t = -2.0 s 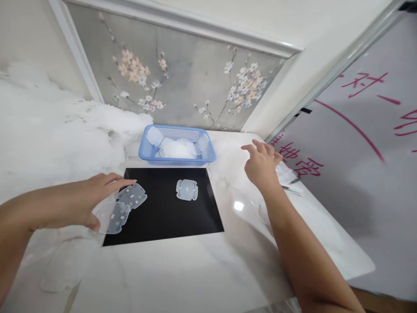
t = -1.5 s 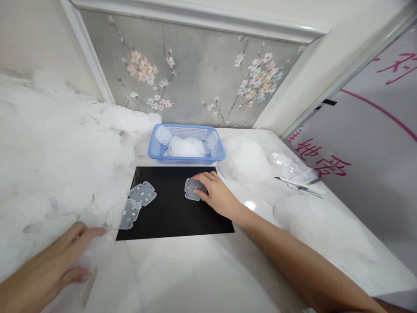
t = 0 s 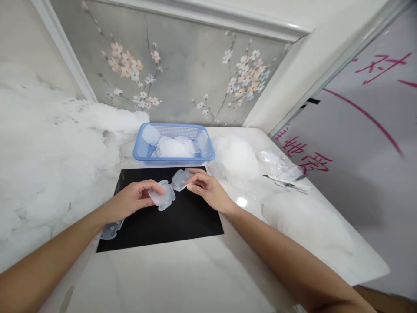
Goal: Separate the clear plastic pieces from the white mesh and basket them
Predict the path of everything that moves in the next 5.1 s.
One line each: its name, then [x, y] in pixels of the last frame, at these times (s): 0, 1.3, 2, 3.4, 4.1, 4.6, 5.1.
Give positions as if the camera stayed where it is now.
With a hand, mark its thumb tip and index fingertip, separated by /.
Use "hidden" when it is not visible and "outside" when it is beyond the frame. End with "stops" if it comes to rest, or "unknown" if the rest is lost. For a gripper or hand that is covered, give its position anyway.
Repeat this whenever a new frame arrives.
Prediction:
clear plastic lid: [182, 180] [158, 208] hidden [213, 207] [190, 203] hidden hidden
clear plastic lid: hidden [124, 201] [126, 206] [160, 194] [150, 194] hidden hidden
clear plastic lid: [111, 229] [111, 229] [165, 207] [188, 203] [168, 199] hidden hidden
clump of translucent white plastic pieces: hidden hidden hidden hidden hidden [50, 169] [36, 166]
left hand: [161, 198]/[166, 194] [120, 199]/[128, 190] [131, 204]/[134, 199] [145, 168]/[165, 174] [141, 175]/[162, 170] [51, 186]/[1, 159] [39, 173]/[8, 145]
right hand: [187, 185]/[187, 185] [145, 212]/[144, 200] [182, 195]/[178, 201] [191, 188]/[192, 189] [160, 181]/[171, 184] [120, 139]/[118, 128] [50, 165]/[23, 144]

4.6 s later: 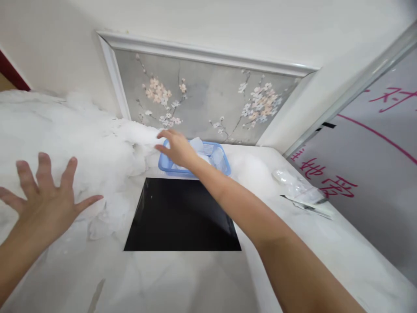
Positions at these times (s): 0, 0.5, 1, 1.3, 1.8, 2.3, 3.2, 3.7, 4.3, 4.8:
clump of translucent white plastic pieces: [104, 170] [89, 166] [143, 193] [156, 195] [156, 185] stops
clear plastic lid: hidden hidden [173, 217] [180, 216] [180, 216] [214, 203] [220, 194] [220, 195] [218, 196] hidden
left hand: [105, 183]/[76, 159] [95, 172]/[78, 149] [126, 199]/[142, 187] [155, 200]/[146, 197] [180, 198]/[182, 203] [192, 192]/[193, 193] [197, 199]/[195, 187] [197, 199]/[197, 188] [196, 202]/[200, 191] [197, 204]/[199, 190]
right hand: [154, 149]/[153, 140] [98, 167]/[84, 149] [160, 205]/[148, 182] [187, 212]/[185, 191] [190, 219]/[194, 208] [219, 197]/[218, 190] [224, 188]/[216, 191] [230, 178]/[214, 190] [222, 191]/[217, 192] [297, 202]/[295, 202]

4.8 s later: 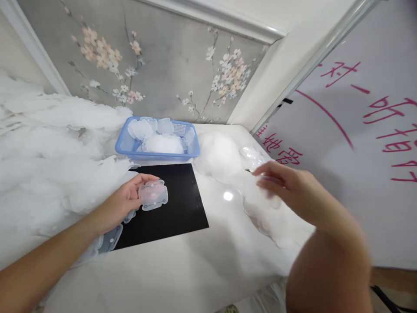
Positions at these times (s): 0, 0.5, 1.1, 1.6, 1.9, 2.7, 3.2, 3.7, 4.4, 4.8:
clear plastic lid: [153, 195] [153, 196] [161, 190] [170, 186] [174, 182] [191, 182] [182, 205] [198, 185] [189, 209] [196, 198]
clear plastic lid: hidden hidden hidden [134, 186] [149, 203] [159, 200] [159, 199] [159, 194] [164, 189] [172, 180]
left hand: [156, 199]/[160, 181] [151, 205]/[159, 181] [141, 209]/[156, 178] [124, 202]/[138, 206] [152, 195]/[142, 196] [156, 205]/[163, 181] [148, 205]/[162, 180] [149, 202]/[163, 178] [153, 204]/[163, 181] [139, 195]/[150, 178]
right hand: [254, 182]/[253, 182] [244, 190]/[243, 187] [160, 197]/[168, 197] [177, 166]/[172, 172] [178, 173]/[178, 169] [182, 178]/[176, 173] [167, 216]/[158, 190] [195, 166]/[197, 178] [173, 188]/[173, 191] [181, 178]/[176, 176]

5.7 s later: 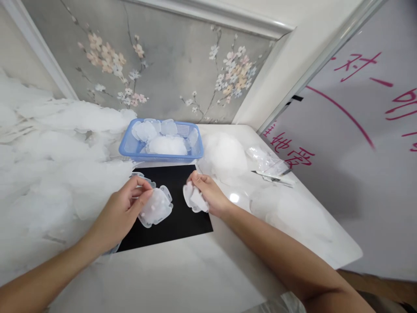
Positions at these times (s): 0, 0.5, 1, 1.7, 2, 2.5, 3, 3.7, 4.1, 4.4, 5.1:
clear plastic lid: [199, 199] [190, 214] [199, 209] [201, 203] [205, 202] [208, 209] [203, 214] [202, 213] [202, 214] [203, 214] [215, 184]
clear plastic lid: [155, 206] [162, 200] [157, 191] [157, 185] [156, 183] [168, 192] [170, 200] [170, 199] [169, 200] [169, 200] [200, 171]
clear plastic lid: [158, 204] [165, 197] [176, 201] [182, 188] [184, 182] [191, 210] [185, 210] [185, 209] [185, 210] [185, 210] hidden
clear plastic lid: hidden hidden hidden hidden hidden hidden [146, 188] [146, 192] [144, 194] [140, 195] [149, 203]
left hand: [153, 190]/[151, 193] [155, 185]/[165, 184] [154, 186]/[159, 178] [148, 187]/[156, 174] [145, 185]/[155, 172] [149, 191]/[161, 173] [151, 195]/[153, 166] [139, 194]/[152, 182] [137, 193]/[151, 186] [140, 193]/[142, 196] [162, 193]/[152, 200]
right hand: [187, 173]/[190, 186] [170, 201]/[181, 194] [182, 194]/[190, 203] [187, 186]/[196, 194] [193, 183]/[199, 186] [185, 177]/[178, 190] [180, 199]/[176, 183] [180, 197]/[176, 187] [180, 197]/[177, 188] [179, 198]/[177, 189] [207, 158]/[206, 163]

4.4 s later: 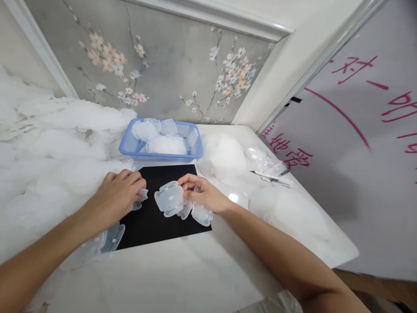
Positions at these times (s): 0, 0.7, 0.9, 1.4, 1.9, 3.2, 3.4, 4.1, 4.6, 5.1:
clear plastic lid: [202, 213] [215, 183] [197, 183] hidden hidden hidden hidden hidden hidden hidden
clear plastic lid: [169, 198] [200, 171] [178, 168] hidden hidden hidden hidden hidden hidden hidden
clear plastic lid: [140, 194] [149, 201] [153, 204] [145, 202] [146, 192] [159, 198] [158, 196] [161, 191] stops
clear plastic lid: hidden [139, 219] [144, 223] [146, 227] [166, 205] [189, 186] stops
left hand: [141, 191]/[143, 195] [162, 192]/[152, 198] [165, 199]/[155, 204] [158, 199]/[150, 198] [154, 188]/[151, 187] [163, 196]/[167, 188] [163, 191]/[166, 190] [156, 200]/[167, 183] [152, 206]/[167, 184] [151, 212]/[168, 183]
right hand: [179, 197]/[177, 188] [207, 157]/[206, 163] [182, 156]/[182, 152] [161, 137]/[160, 138] [171, 203]/[172, 185] [199, 173]/[193, 175] [202, 171]/[193, 175] [197, 177]/[196, 177] [198, 177]/[199, 179] [196, 177]/[199, 180]

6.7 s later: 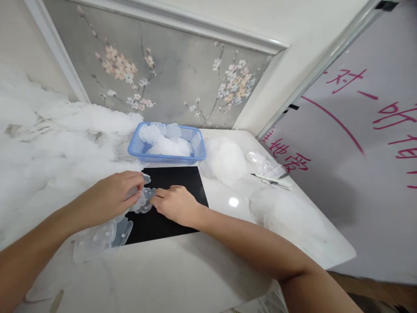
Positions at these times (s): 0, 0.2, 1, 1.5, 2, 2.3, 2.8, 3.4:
clear plastic lid: [196, 210] [198, 208] [203, 197] [192, 200] [202, 206] [204, 205] [202, 201] [189, 202]
clear plastic lid: [146, 200] [162, 195] [195, 194] hidden hidden hidden hidden hidden
clear plastic lid: hidden [149, 179] [158, 189] [164, 196] [178, 193] [178, 192] [184, 187] hidden
clear plastic lid: hidden hidden hidden hidden [143, 179] [143, 179] [166, 199] [167, 193]
right hand: [157, 205]/[156, 206] [175, 196]/[172, 199] [193, 173]/[194, 187] [182, 200]/[174, 192] [185, 186]/[181, 183] [188, 186]/[182, 181] [189, 178]/[185, 179] [175, 205]/[173, 189]

